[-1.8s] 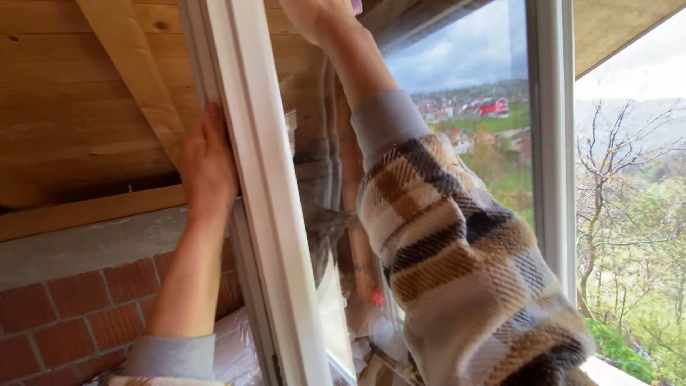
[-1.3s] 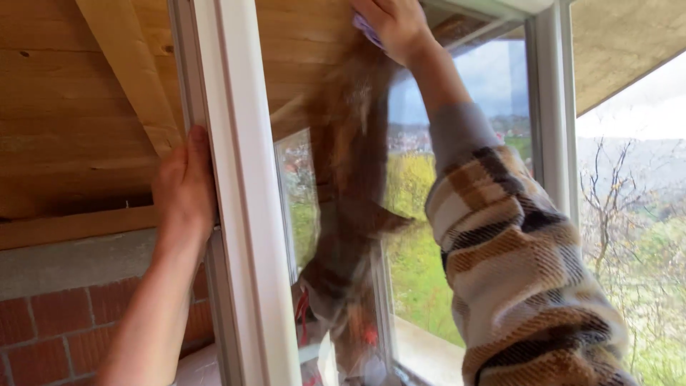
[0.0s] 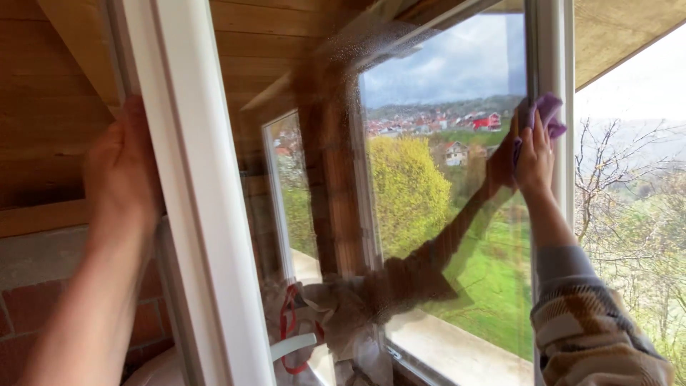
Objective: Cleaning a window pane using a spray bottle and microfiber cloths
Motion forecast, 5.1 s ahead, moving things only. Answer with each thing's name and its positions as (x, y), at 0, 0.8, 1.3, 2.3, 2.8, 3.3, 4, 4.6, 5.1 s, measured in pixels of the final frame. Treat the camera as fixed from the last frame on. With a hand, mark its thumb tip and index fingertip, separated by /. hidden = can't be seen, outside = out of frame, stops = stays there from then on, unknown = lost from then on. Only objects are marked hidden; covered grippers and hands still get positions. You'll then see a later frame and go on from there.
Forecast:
purple microfiber cloth: (544, 118) (329, 8) (283, 177) (450, 52) (537, 175) (421, 101) (298, 327) (373, 184) (539, 228)
left hand: (132, 102)/(161, 146) (135, 110)/(162, 157) (133, 102)/(163, 150) (144, 190)/(172, 220) (148, 190)/(176, 216) (150, 182)/(182, 212) (150, 176)/(178, 200) (153, 176)/(181, 200) (156, 177)/(185, 202)
right hand: (530, 127)/(537, 106) (285, 18)/outside (251, 225)/(240, 173) (437, 62)/(440, 33) (524, 174)/(534, 162) (388, 123)/(396, 90) (262, 377)/(251, 335) (357, 203)/(347, 164) (518, 234)/(531, 216)

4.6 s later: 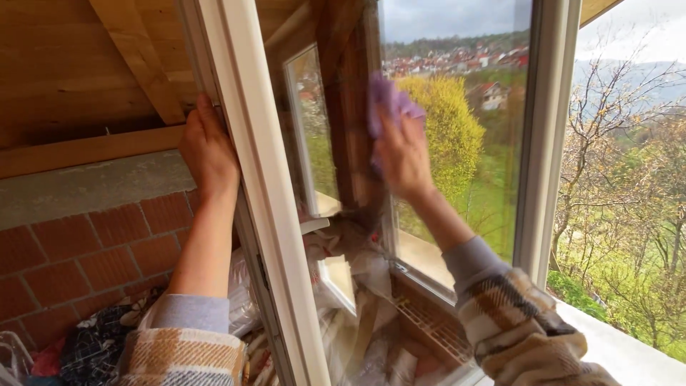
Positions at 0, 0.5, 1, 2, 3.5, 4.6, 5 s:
purple microfiber cloth: (392, 109) (539, 162) (477, 134) (447, 138) (412, 361) outside outside
left hand: (198, 97)/(219, 124) (202, 97)/(224, 124) (201, 94)/(224, 122) (203, 99)/(223, 123) (377, 349)/(401, 349) (402, 359)/(413, 381) (411, 356)/(426, 373)
right hand: (377, 128)/(369, 89) (519, 168)/(532, 152) (462, 149)/(469, 128) (428, 155)/(431, 127) (437, 352)/(398, 330) outside/(407, 381) outside

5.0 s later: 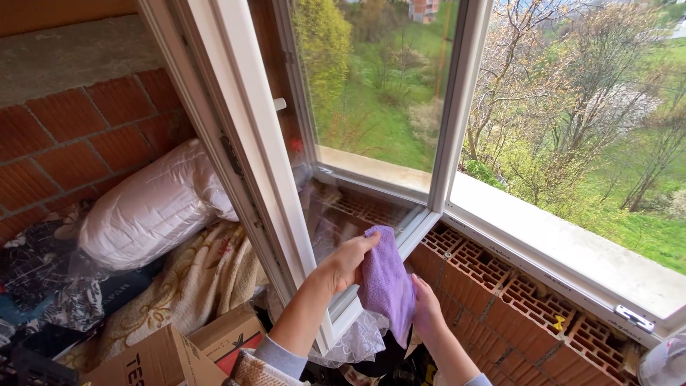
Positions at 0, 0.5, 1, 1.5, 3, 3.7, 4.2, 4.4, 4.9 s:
purple microfiber cloth: (387, 282) (417, 301) (411, 252) (347, 121) (452, 69) (367, 94) (318, 196) (321, 204) (395, 125)
left hand: (380, 234)/(391, 244) (415, 255)/(418, 264) (353, 226)/(352, 207) (202, 139)/(176, 126) (195, 137)/(209, 127) (192, 120)/(210, 119) (194, 124)/(201, 115) (191, 125)/(193, 117) (198, 121)/(214, 122)
right hand: (412, 275)/(412, 280) (435, 307)/(415, 303) (442, 232)/(427, 219) (349, 111)/(353, 78) (454, 64)/(465, 51) (356, 93)/(374, 66) (299, 220)/(294, 190) (306, 231)/(296, 206) (382, 137)/(385, 110)

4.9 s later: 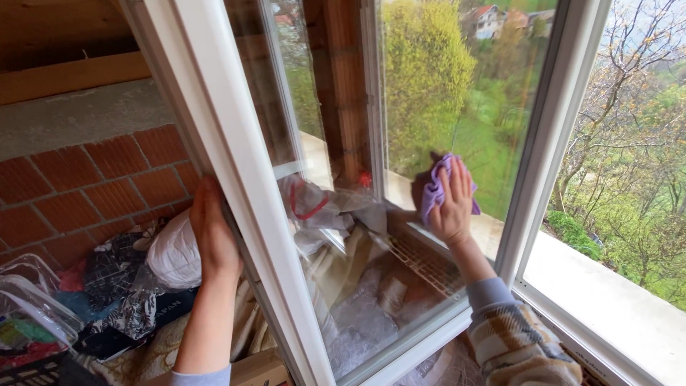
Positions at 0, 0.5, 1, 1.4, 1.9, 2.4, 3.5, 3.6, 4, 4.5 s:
purple microfiber cloth: (446, 187) (522, 187) (471, 216) (361, 259) (340, 270) (412, 257) (441, 268) (422, 275) (346, 327) (412, 297)
left hand: (211, 177)/(230, 176) (210, 176)/(230, 171) (212, 173)/(228, 163) (209, 172)/(226, 164) (243, 266)/(265, 256) (247, 273)/(270, 283) (250, 269)/(269, 271) (249, 269)/(269, 269) (244, 271)/(262, 281) (248, 264)/(266, 259)
right hand: (429, 198)/(436, 167) (520, 186)/(531, 168) (467, 219)/(476, 206) (340, 275)/(355, 244) (320, 292)/(325, 261) (391, 282)/(391, 252) (435, 260)/(453, 259) (414, 273)/(436, 268) (327, 345)/(337, 315) (394, 313)/(397, 292)

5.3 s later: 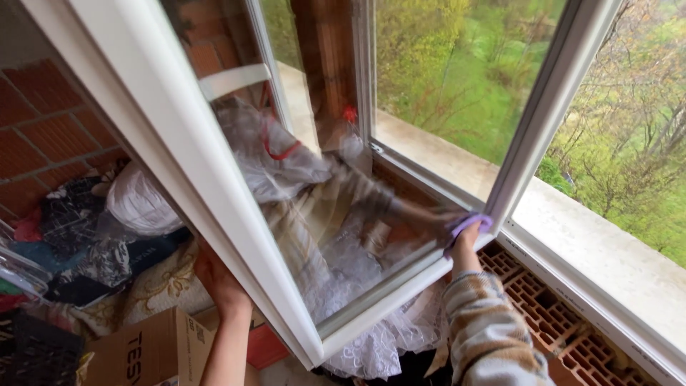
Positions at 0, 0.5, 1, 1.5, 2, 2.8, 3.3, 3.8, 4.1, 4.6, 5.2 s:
purple microfiber cloth: (468, 228) (380, 292) (345, 290) (334, 254) (328, 270) hidden hidden outside outside outside outside
left hand: (204, 238)/(226, 231) (214, 240)/(241, 233) (224, 245)/(250, 254) (171, 241)/(125, 190) outside/(44, 7) (54, 93)/(107, 60) (92, 154)/(129, 179) (73, 148)/(135, 154) (65, 152)/(131, 158) (36, 134)/(122, 158) (41, 112)/(123, 111)
right hand: (487, 236)/(477, 226) (400, 291)/(395, 286) (348, 283)/(373, 283) (318, 264)/(354, 233) (307, 289)/(310, 262) unknown

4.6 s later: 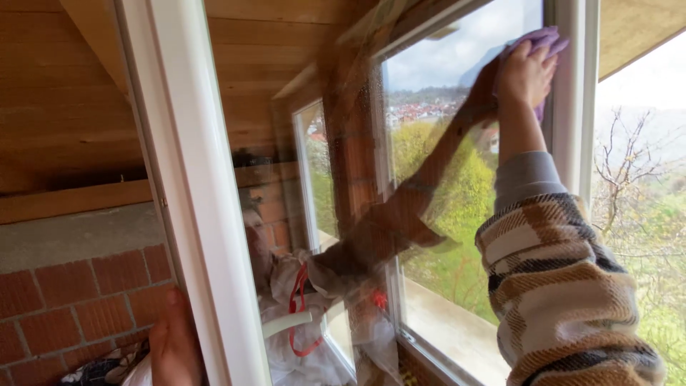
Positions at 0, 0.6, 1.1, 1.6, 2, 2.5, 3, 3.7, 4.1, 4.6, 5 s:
purple microfiber cloth: (536, 54) (361, 57) (283, 125) (468, 98) (541, 144) (456, 165) (295, 210) (329, 300) (459, 194) stops
left hand: (172, 289)/(203, 308) (180, 276)/(217, 276) (180, 273)/(212, 289) (168, 272)/(207, 272) (165, 269)/(206, 278) (183, 256)/(219, 262) (192, 249)/(219, 248) (193, 240)/(202, 273) (186, 244)/(190, 279) (180, 232)/(211, 262) (182, 234)/(210, 264)
right hand: (529, 40)/(552, 38) (331, 56)/(358, 17) (259, 154)/(251, 103) (465, 106)/(472, 75) (539, 141)/(550, 128) (437, 164)/(453, 152) (265, 245)/(269, 203) (309, 331)/(301, 294) (448, 203)/(455, 178) (450, 208)/(461, 188) (447, 206)/(457, 186)

